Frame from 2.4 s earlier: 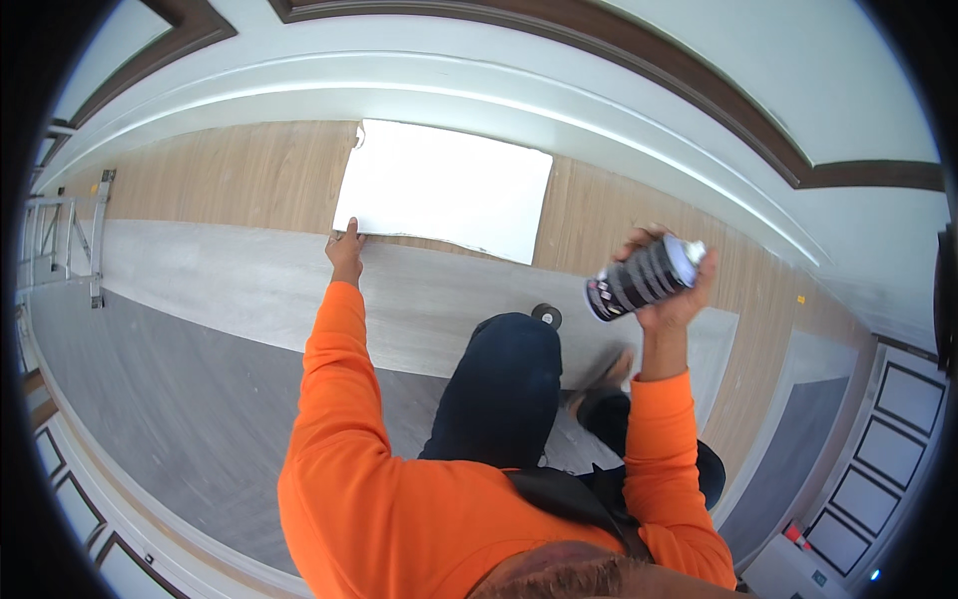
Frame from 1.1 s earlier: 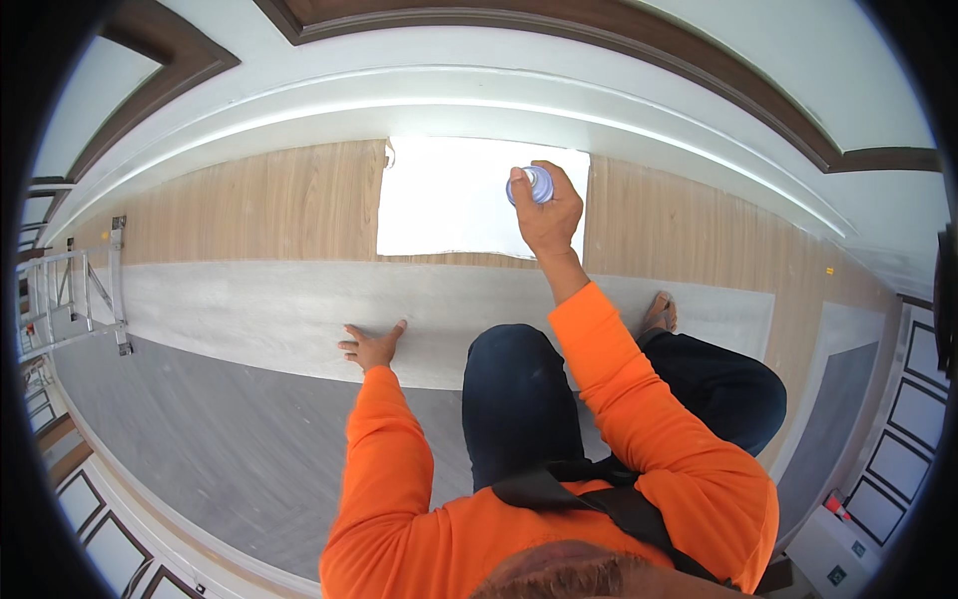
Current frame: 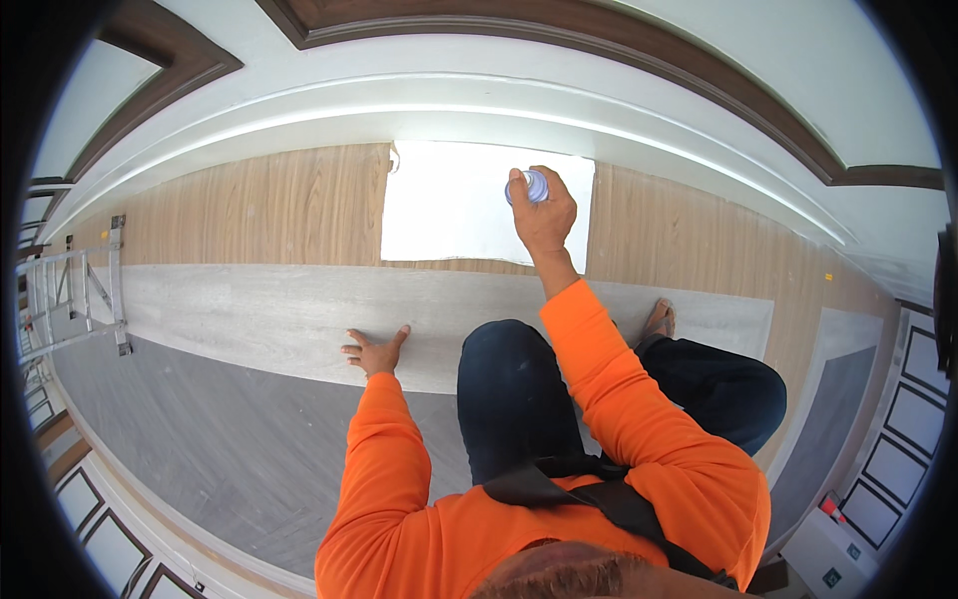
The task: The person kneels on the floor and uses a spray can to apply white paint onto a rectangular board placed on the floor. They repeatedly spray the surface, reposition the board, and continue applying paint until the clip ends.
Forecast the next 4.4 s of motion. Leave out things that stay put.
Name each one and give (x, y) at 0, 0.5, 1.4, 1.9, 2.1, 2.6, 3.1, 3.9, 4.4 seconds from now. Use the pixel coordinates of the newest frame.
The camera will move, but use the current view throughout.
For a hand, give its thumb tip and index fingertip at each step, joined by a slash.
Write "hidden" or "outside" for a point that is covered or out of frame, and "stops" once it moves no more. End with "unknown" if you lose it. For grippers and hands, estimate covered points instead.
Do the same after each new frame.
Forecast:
black spray paint can: (527, 189) (541, 194) (524, 185) (529, 196) (534, 191) (539, 189) (517, 173) (511, 170) (629, 197)
right hand: (511, 176)/(531, 173) (526, 178)/(545, 175) (508, 173)/(528, 169) (515, 183)/(535, 175) (519, 177)/(539, 170) (523, 174)/(542, 170) (498, 161)/(520, 155) (489, 163)/(515, 155) (611, 180)/(627, 183)

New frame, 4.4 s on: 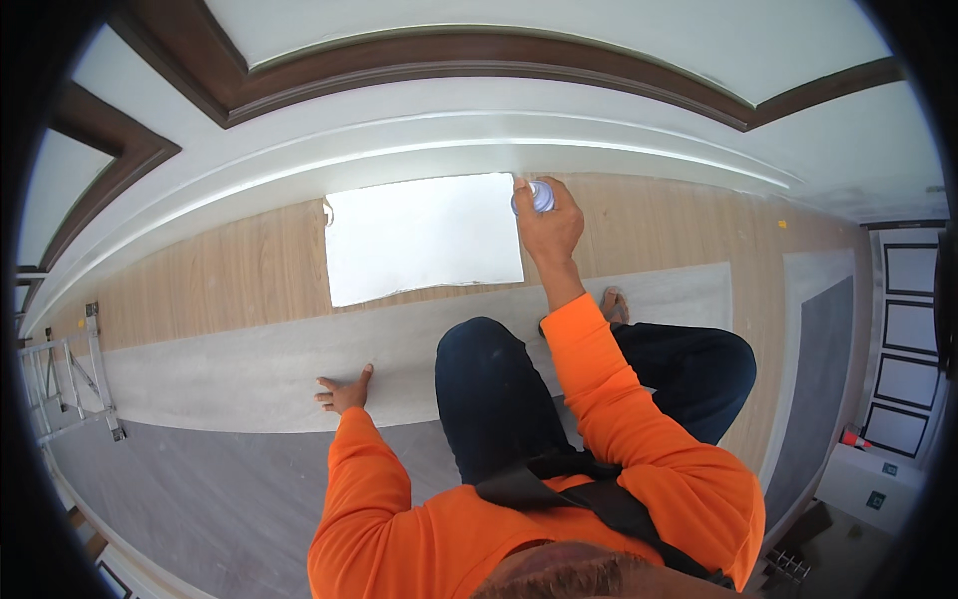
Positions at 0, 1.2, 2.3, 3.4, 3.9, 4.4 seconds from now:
black spray paint can: (536, 198) (612, 194) (444, 238) (685, 309) (731, 292) (661, 266)
right hand: (515, 186)/(533, 185) (604, 179)/(615, 187) (461, 200)/(430, 210) (822, 298)/(738, 238) (801, 283)/(747, 246) (710, 212)/(669, 220)

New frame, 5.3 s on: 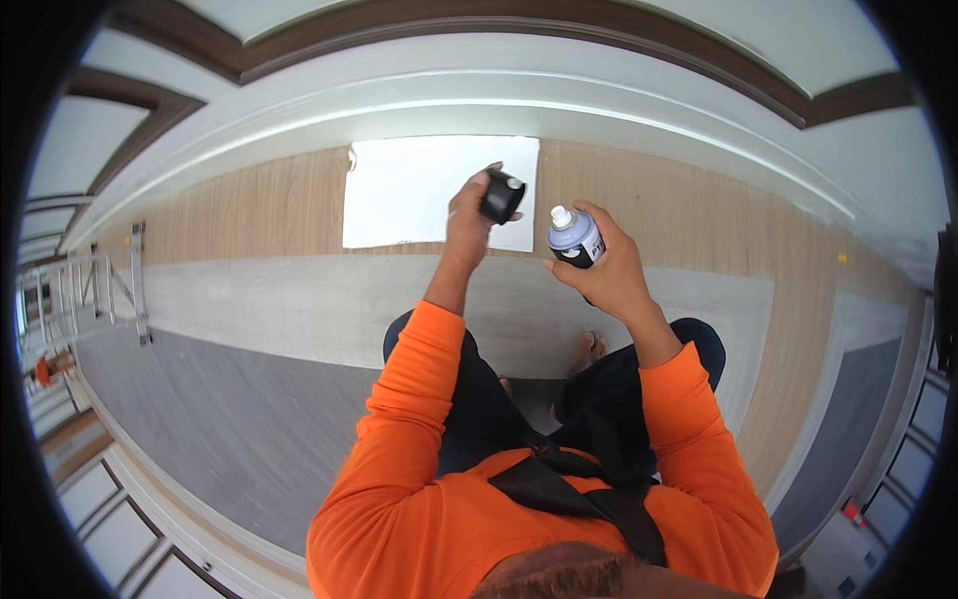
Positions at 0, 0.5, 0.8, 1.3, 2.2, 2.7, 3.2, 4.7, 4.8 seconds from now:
black spray can cap: (501, 196) (554, 210) (570, 212) (561, 210) (558, 216) (558, 216) (534, 202) (550, 214) (547, 212)
left hand: (485, 178)/(505, 170) (576, 215)/(565, 182) (601, 227)/(582, 183) (594, 219)/(570, 182) (587, 228)/(578, 189) (584, 226)/(566, 187) (564, 205)/(553, 173) (576, 224)/(561, 196) (571, 221)/(559, 198)
right hand: (552, 262)/(579, 206) (555, 256)/(581, 216) (567, 257)/(601, 207) (560, 253)/(596, 199) (552, 263)/(580, 199) (547, 261)/(590, 188) (549, 261)/(584, 190) stops

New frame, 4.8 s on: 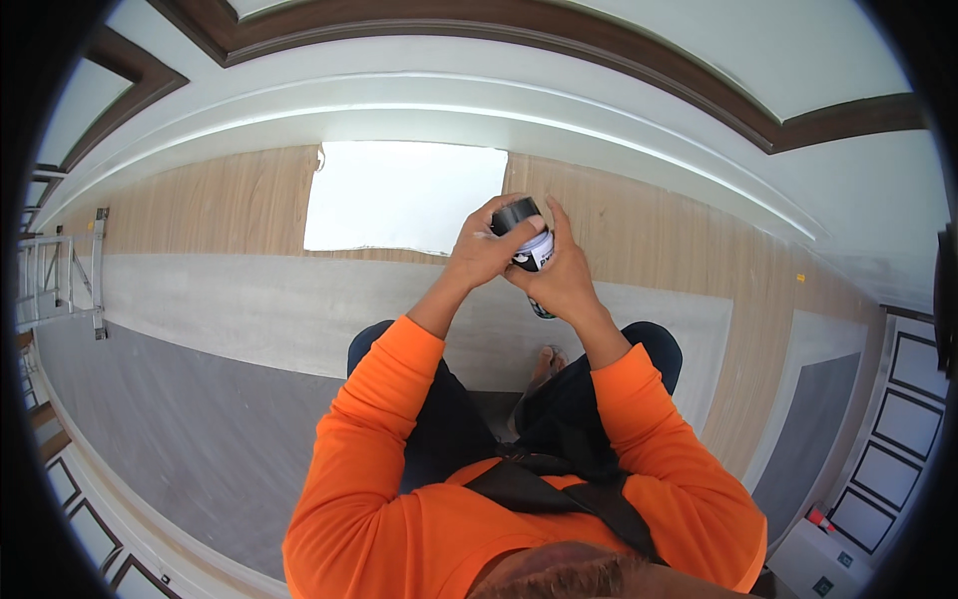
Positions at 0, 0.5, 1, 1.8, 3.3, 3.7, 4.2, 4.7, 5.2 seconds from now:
black spray paint can: (534, 262) (533, 265) (528, 272) (512, 267) (495, 245) (549, 273) (661, 301) (614, 267) (701, 244)
black spray can cap: (516, 217) (518, 219) (515, 223) (495, 215) (457, 196) (505, 217) (713, 256) (653, 214) (760, 239)
left hand: (541, 227)/(529, 205) (530, 218)/(528, 200) (526, 224)/(525, 206) (504, 213)/(508, 210) (433, 180)/(480, 189) (477, 198)/(527, 195) (546, 234)/(566, 254) (476, 208)/(501, 220) (360, 189)/(361, 211)
right hand: (508, 269)/(554, 201) (505, 268)/(555, 199) (502, 272)/(546, 204) (486, 262)/(529, 204) (473, 251)/(497, 163) (526, 278)/(566, 197) (656, 291)/(696, 241) (628, 240)/(647, 195) (736, 227)/(728, 220)

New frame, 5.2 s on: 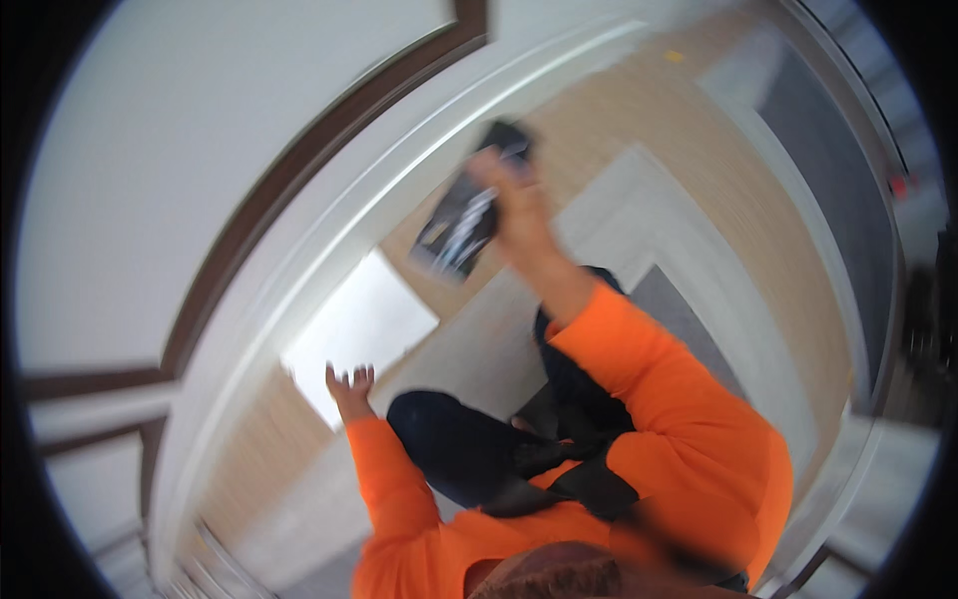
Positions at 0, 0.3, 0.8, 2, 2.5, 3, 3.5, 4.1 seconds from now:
white rectangular board: (359, 332) (359, 332) (342, 346) (336, 399) (318, 411) (360, 541) outside hidden
black spray paint can: (469, 210) (496, 231) (490, 250) (432, 249) (403, 249) (519, 306) (841, 380) hidden
black spray can cap: (506, 144) (510, 163) (492, 187) (436, 188) (382, 199) (527, 262) (860, 220) hidden
left hand: (322, 368)/(341, 377) (347, 398)/(362, 408) (342, 390)/(365, 392) (354, 412)/(358, 405) (352, 448)/(355, 444) (434, 541)/(441, 528) outside outside
right hand: (470, 171)/(475, 164) (481, 214)/(501, 164) (476, 228)/(491, 172) (425, 218)/(414, 219) (388, 203)/(384, 226) (514, 254)/(510, 269) (890, 294)/(803, 239) unknown

